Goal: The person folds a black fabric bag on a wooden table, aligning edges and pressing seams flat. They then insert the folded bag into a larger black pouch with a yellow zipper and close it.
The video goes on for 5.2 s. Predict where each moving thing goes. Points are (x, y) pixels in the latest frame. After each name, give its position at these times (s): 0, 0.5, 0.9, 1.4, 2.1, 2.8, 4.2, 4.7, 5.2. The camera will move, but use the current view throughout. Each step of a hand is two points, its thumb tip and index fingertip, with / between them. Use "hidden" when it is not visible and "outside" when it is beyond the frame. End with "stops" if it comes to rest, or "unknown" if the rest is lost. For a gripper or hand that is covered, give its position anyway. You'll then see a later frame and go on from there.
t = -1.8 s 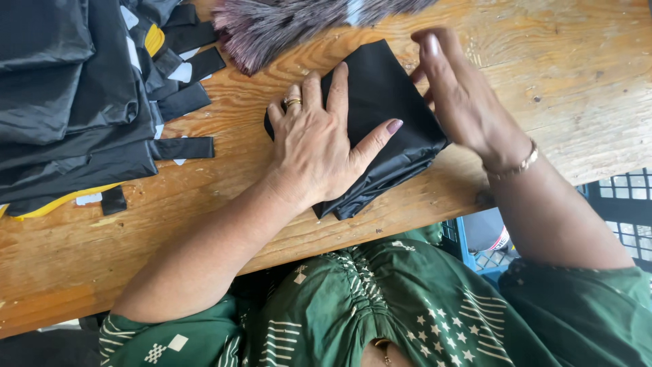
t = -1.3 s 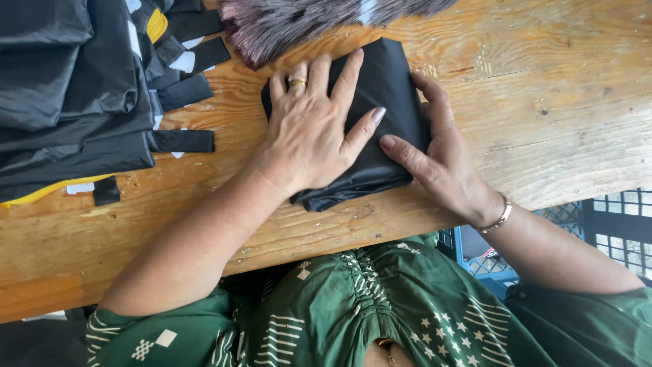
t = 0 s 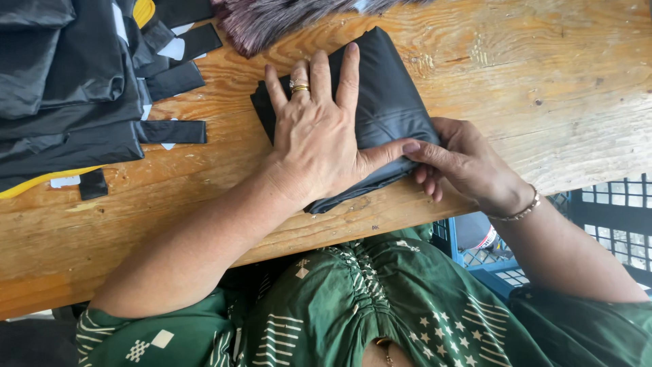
folded black fabric bag: (346, 117) (345, 119) (345, 118) (346, 123) (340, 122) (338, 120) (344, 111) (362, 100) (365, 85)
left hand: (412, 146)/(350, 44) (404, 179)/(356, 45) (399, 178)/(359, 48) (392, 167)/(337, 58) (407, 174)/(352, 60) (397, 154)/(342, 59) (409, 151)/(324, 56) (319, 49)/(232, 38) (330, 68)/(303, 42)
right hand: (407, 150)/(414, 157) (419, 150)/(426, 165) (411, 155)/(434, 166) (338, 148)/(345, 47) (366, 127)/(385, 33) (335, 116)/(357, 24) (334, 56)/(373, 43) (374, 52)/(427, 2) (406, 90)/(480, 2)

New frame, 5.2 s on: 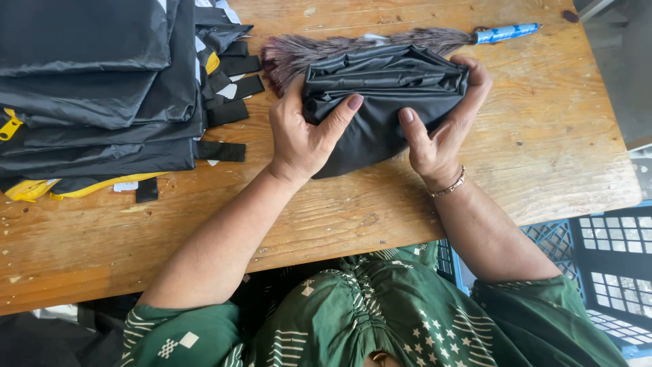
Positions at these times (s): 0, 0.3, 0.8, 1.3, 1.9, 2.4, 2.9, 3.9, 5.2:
folded black fabric bag: (379, 110) (382, 106) (379, 108) (374, 113) (389, 79) (366, 136) (374, 136) (380, 144) (370, 138)
left hand: (354, 97)/(336, 80) (353, 105)/(328, 95) (360, 131)/(332, 95) (352, 117)/(331, 97) (364, 137)/(346, 79) (342, 79)/(332, 70) (350, 85)/(343, 67) (372, 70)/(354, 45) (411, 128)/(379, 93)
right hand: (409, 113)/(458, 58) (406, 123)/(471, 54) (363, 140)/(415, 43) (362, 144)/(374, 52) (403, 114)/(440, 35) (380, 127)/(430, 131) (361, 136)/(394, 81) (372, 134)/(402, 91) (380, 133)/(401, 89)

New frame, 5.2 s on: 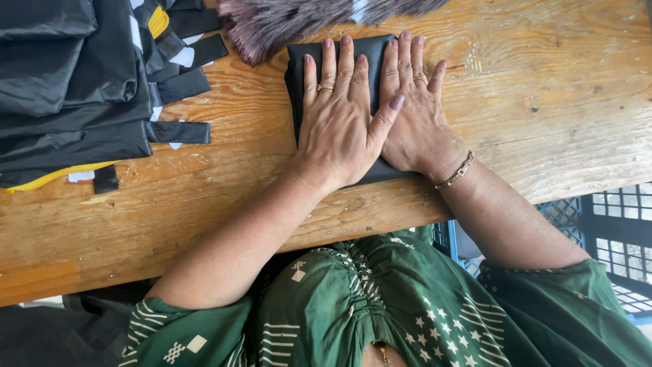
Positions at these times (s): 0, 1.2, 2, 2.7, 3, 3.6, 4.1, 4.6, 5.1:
folded black fabric bag: (354, 110) (351, 112) (351, 112) (351, 112) (352, 112) (357, 113) (359, 112) (349, 117) (369, 113)
left hand: (399, 101)/(363, 54) (359, 109)/(346, 54) (360, 112)/(347, 55) (357, 108)/(345, 55) (358, 106)/(345, 53) (353, 97)/(344, 52) (348, 92)/(299, 43) (335, 59)/(326, 59) (351, 94)/(332, 46)
right hand: (367, 103)/(392, 45) (347, 119)/(359, 58) (348, 119)/(358, 59) (352, 119)/(374, 52) (353, 118)/(374, 52) (356, 107)/(373, 50) (354, 107)/(372, 46) (342, 128)/(369, 50) (394, 98)/(449, 9)

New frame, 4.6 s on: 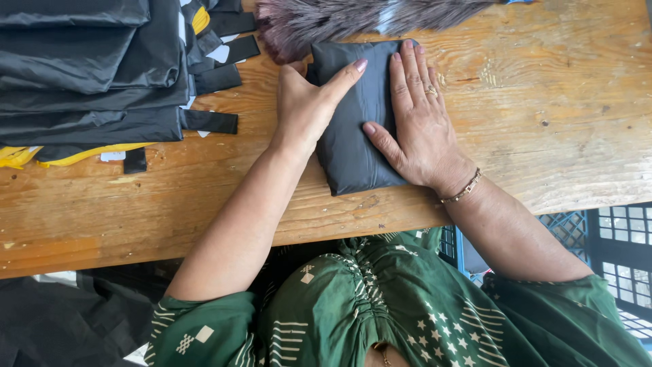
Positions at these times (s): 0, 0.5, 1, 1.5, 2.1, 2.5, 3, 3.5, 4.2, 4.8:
folded black fabric bag: (371, 116) (392, 110) (406, 97) (409, 110) (392, 133) (386, 139) (369, 140) stops
black pouch with yellow zipper: (71, 12) (71, 12) (71, 12) (71, 12) (71, 12) (71, 12) (71, 12) (71, 12) outside outside
left hand: (364, 60)/(354, 60) (380, 88)/(366, 44) (367, 104)/(312, 16) (389, 105)/(337, 67) (359, 61)/(329, 56) (339, 66)/(323, 60) (335, 66)/(330, 87) outside outside outside
right hand: (364, 126)/(394, 56) (415, 99)/(469, 23) (412, 134)/(499, 52) (480, 112)/(498, 67) (431, 58)/(444, 37) (412, 67)/(434, 30) (358, 150)/(364, 98) (362, 154)/(368, 100) stops

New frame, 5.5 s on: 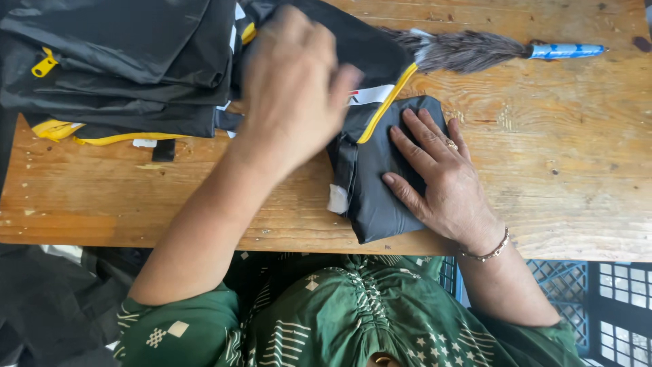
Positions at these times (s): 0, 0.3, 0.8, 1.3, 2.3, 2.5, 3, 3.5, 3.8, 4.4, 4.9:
folded black fabric bag: (395, 168) (397, 166) (404, 163) (407, 160) (401, 187) (399, 193) (400, 192) (401, 188) (406, 174) (403, 159) (398, 161)
black pouch with yellow zipper: (331, 66) (316, 57) (316, 64) (317, 61) (326, 74) (324, 74) (329, 81) (343, 78) (353, 72) (358, 63) (348, 62)
left hand: (358, 78)/(325, 67) (378, 120)/(364, 100) (358, 110)/(351, 106) (358, 105)/(353, 105) (364, 114)/(376, 116) (367, 132)/(377, 135) (332, 153)/(341, 156) (308, 148)/(316, 146) (324, 147)/(325, 144) (334, 120)/(328, 121) (329, 120)/(325, 121)
right hand: (387, 179)/(391, 131) (420, 144)/(470, 100) (412, 146)/(464, 100) (419, 148)/(439, 110) (417, 154)/(406, 124) (409, 158)/(423, 121) (410, 155)/(413, 112) (423, 149)/(427, 109) (432, 135)/(440, 96) (430, 118)/(439, 85) (422, 126)/(417, 122)

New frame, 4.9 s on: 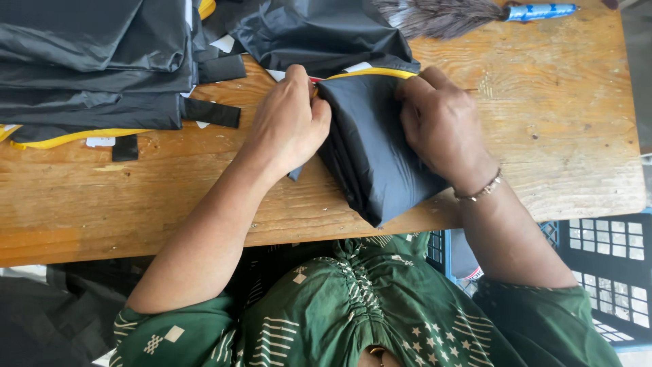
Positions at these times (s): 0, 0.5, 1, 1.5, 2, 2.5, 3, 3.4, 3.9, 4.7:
folded black fabric bag: (385, 141) (389, 145) (398, 146) (407, 144) (407, 142) (411, 140) (412, 138) (413, 138) (414, 138) (461, 145)
black pouch with yellow zipper: (326, 36) (321, 41) (314, 46) (309, 51) (310, 48) (309, 52) (305, 53) (304, 53) (303, 57) (345, 32)
left hand: (309, 102)/(305, 103) (317, 93)/(313, 97) (333, 103)/(327, 104) (335, 129)/(332, 122) (330, 120)/(333, 120) (341, 119)/(328, 126) (340, 114)/(326, 121) (337, 124)/(328, 124) (343, 137)/(341, 132) (399, 135)/(386, 85)
right hand: (408, 102)/(401, 98) (325, 176)/(383, 96) (347, 167)/(384, 119) (380, 138)/(400, 115) (358, 136)/(374, 80) (367, 134)/(371, 87) (367, 133)/(350, 97) (368, 134)/(355, 98) (365, 129)/(360, 99) (473, 118)/(510, 62)

